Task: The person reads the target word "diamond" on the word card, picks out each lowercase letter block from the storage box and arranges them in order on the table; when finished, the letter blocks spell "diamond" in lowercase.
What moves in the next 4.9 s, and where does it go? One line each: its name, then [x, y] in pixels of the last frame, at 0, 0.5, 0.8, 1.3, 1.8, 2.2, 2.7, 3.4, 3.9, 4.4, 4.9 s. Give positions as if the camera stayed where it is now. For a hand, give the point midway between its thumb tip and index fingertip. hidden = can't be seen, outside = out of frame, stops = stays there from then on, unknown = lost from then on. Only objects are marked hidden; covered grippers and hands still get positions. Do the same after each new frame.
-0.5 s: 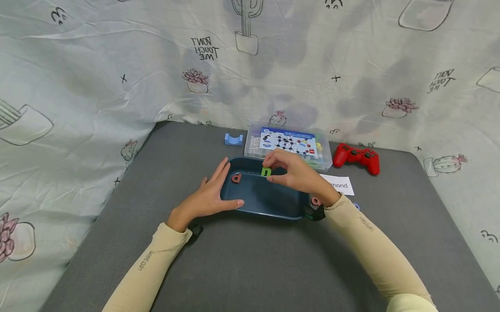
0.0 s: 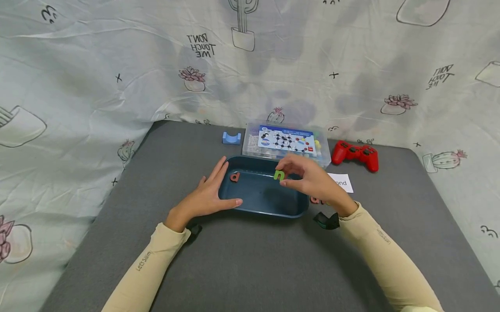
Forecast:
green letter n block: [279, 175] [298, 176] [312, 176] [343, 182] [363, 191] [367, 195] [370, 201] [368, 203] stops
right hand: [276, 178] [297, 179] [312, 181] [343, 187] [362, 195] [367, 198] [370, 205] [367, 207] [368, 208] [367, 209] [371, 199]

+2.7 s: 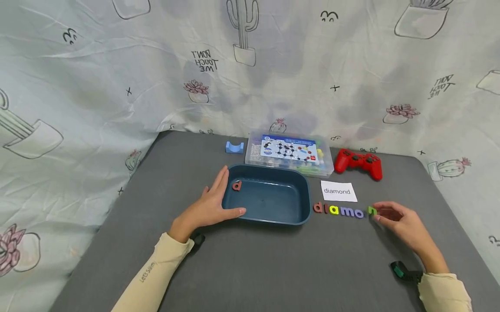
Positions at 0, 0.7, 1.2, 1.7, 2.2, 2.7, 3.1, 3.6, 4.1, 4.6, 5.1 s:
right hand: [372, 214] [370, 216] [371, 217] [370, 218] [373, 208] [355, 167] [309, 154] [253, 163] [231, 186] stops

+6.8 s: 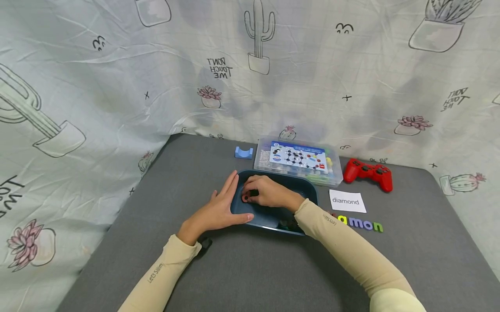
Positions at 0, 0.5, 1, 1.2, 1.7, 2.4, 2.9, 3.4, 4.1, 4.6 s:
reddish letter d block: [245, 198] [245, 199] [249, 192] [253, 188] [270, 181] [296, 186] [324, 194] [345, 203] [372, 215] [391, 223]
right hand: [241, 200] [241, 200] [244, 190] [248, 186] [265, 181] [293, 187] [321, 197] [344, 204] [378, 221] [398, 230]

